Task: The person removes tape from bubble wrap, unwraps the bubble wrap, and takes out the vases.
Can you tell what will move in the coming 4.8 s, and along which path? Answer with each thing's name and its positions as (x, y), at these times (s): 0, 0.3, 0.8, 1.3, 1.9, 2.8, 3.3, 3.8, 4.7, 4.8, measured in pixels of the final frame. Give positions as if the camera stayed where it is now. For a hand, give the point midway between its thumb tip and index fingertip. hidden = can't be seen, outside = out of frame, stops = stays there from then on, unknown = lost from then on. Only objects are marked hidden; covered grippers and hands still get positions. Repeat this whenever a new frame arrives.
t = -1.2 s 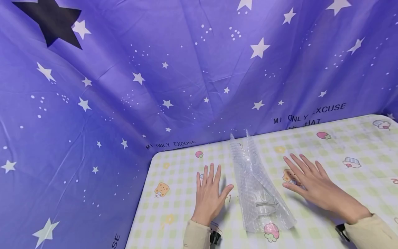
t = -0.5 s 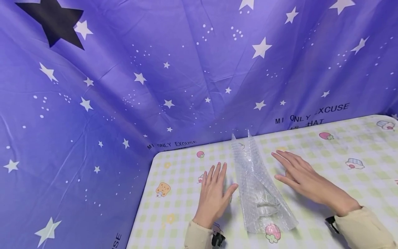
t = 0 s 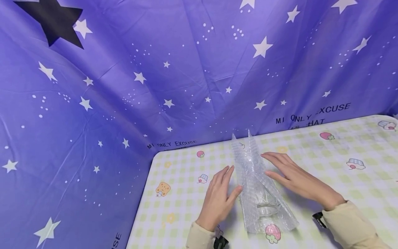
left hand: (242, 176) (246, 179) (254, 184) (257, 185) (257, 185) (257, 185) (257, 185) (257, 186) (256, 183) (256, 183)
right hand: (270, 163) (265, 165) (261, 170) (261, 173) (260, 173) (263, 176) (263, 175) (263, 175) (263, 173) (263, 172)

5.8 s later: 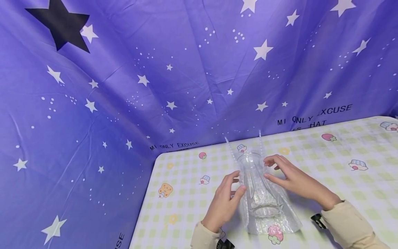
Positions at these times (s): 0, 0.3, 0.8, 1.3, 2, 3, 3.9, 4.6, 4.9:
left hand: (247, 178) (245, 177) (242, 176) (239, 176) (237, 179) (232, 184) (223, 186) (220, 189) (218, 189)
right hand: (270, 169) (272, 168) (276, 166) (279, 164) (289, 169) (300, 172) (304, 173) stops

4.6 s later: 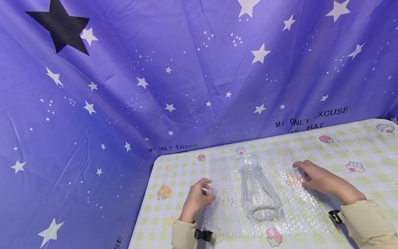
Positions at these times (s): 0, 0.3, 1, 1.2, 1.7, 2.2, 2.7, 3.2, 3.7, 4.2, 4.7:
left hand: (219, 191) (217, 191) (207, 186) (205, 185) (205, 182) (223, 176) (234, 173) (241, 174) (250, 178) stops
right hand: (302, 177) (302, 177) (299, 171) (297, 170) (295, 169) (290, 168) (281, 169) (275, 170) (271, 175) (269, 175) (267, 174)

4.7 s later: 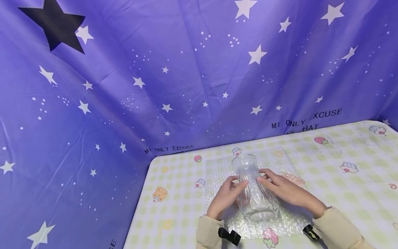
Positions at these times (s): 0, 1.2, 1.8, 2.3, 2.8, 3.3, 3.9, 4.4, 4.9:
clear glass vase: (254, 188) (254, 182) (256, 179) (261, 179) (271, 173) (283, 170) (300, 167) (315, 166) (326, 167)
left hand: (248, 180) (254, 176) (259, 176) (263, 175) (274, 171) (286, 169) (302, 166) (318, 166) (329, 166)
right hand: (264, 175) (265, 170) (270, 171) (271, 169) (282, 166) (294, 162) (313, 160) (329, 157) (340, 157)

